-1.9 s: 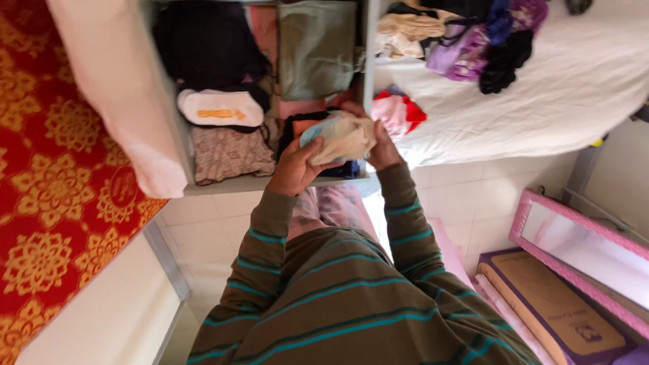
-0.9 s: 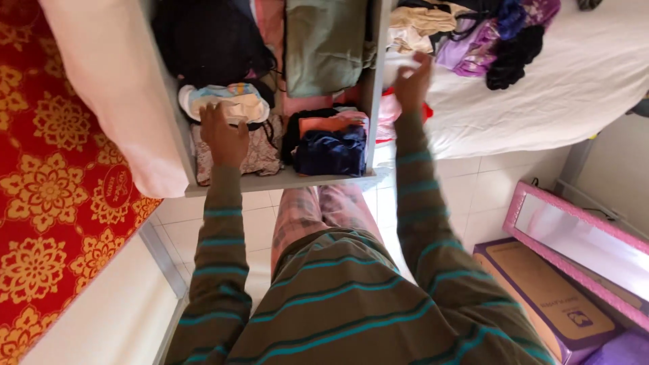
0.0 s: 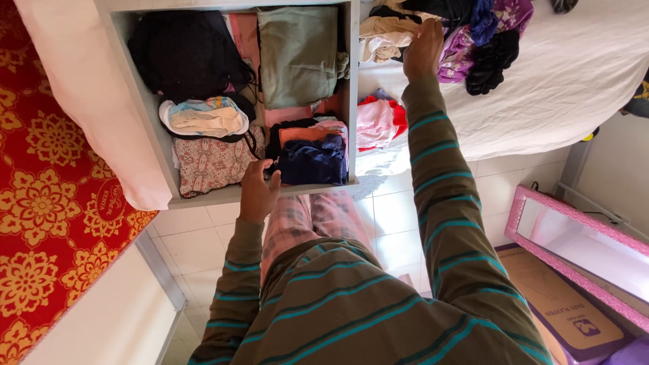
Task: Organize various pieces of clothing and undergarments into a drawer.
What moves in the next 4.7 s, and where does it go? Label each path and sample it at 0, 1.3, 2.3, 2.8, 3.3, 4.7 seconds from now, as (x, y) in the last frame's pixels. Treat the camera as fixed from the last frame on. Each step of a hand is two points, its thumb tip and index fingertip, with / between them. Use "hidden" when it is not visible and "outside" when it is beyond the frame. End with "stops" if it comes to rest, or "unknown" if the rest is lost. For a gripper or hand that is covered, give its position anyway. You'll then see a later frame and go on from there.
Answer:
pale beige sock: (390, 31) (192, 133) (192, 133) (192, 133) hidden hidden
tan sock: hidden (386, 55) (410, 71) (272, 170) (174, 126) (174, 126)
left hand: (278, 173)/(270, 162) (183, 157)/(158, 154) (300, 169)/(291, 152) (262, 162)/(261, 151) (191, 162)/(176, 157) (243, 189)/(241, 186)
right hand: (418, 38)/(418, 31) (243, 134)/(235, 119) (408, 77)/(411, 78) (292, 161)/(295, 158) (327, 103)/(320, 96) (392, 42)/(401, 46)

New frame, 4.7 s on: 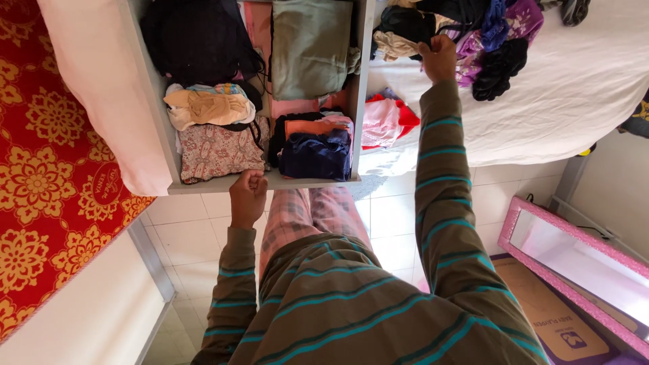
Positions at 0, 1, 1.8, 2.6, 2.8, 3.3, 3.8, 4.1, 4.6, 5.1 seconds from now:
sheer beige sock: (396, 45) (415, 93) (211, 120) (203, 108) (203, 108) (203, 108) hidden hidden hidden hidden
black ankle sock: hidden (398, 82) (398, 82) (394, 73) (386, 79) (219, 145) (179, 120) (188, 105) stops
dark gray ankle sock: (408, 22) (408, 22) (408, 22) (408, 22) (408, 22) (408, 22) (408, 22) (408, 22) (385, 27) (406, 25)
left hand: (264, 178)/(262, 175) (326, 170)/(326, 166) (183, 124)/(176, 123) (259, 170)/(256, 165) (273, 153)/(280, 146) (200, 138)/(199, 134) (223, 130)/(200, 116) (221, 145)/(201, 128) (268, 159)/(261, 147) (271, 167)/(267, 158)
right hand: (419, 43)/(427, 47) (429, 92)/(445, 85) (235, 128)/(240, 117) (408, 71)/(419, 69) (380, 94)/(391, 94) (255, 138)/(262, 136) (296, 107)/(302, 97) (413, 40)/(435, 22) (389, 52)/(398, 33) (419, 32)/(419, 26)

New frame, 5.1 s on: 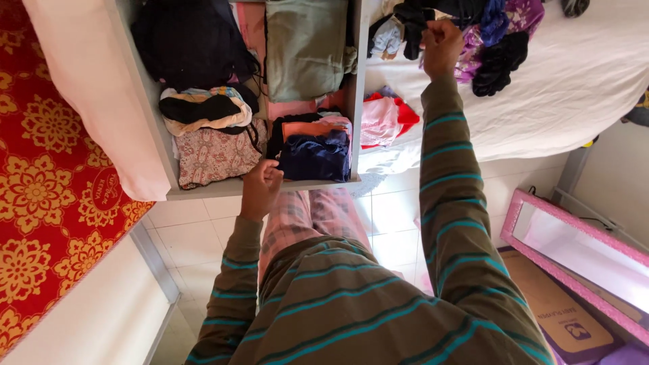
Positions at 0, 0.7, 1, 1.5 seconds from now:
dark gray ankle sock: (414, 25) (352, 154) (290, 171) (200, 123)
left hand: (282, 173)/(277, 164) (334, 151)/(331, 124) (268, 166)/(267, 160) (191, 142)/(164, 134)
right hand: (426, 31)/(426, 26) (351, 137)/(347, 128) (322, 164)/(318, 156) (236, 108)/(238, 93)

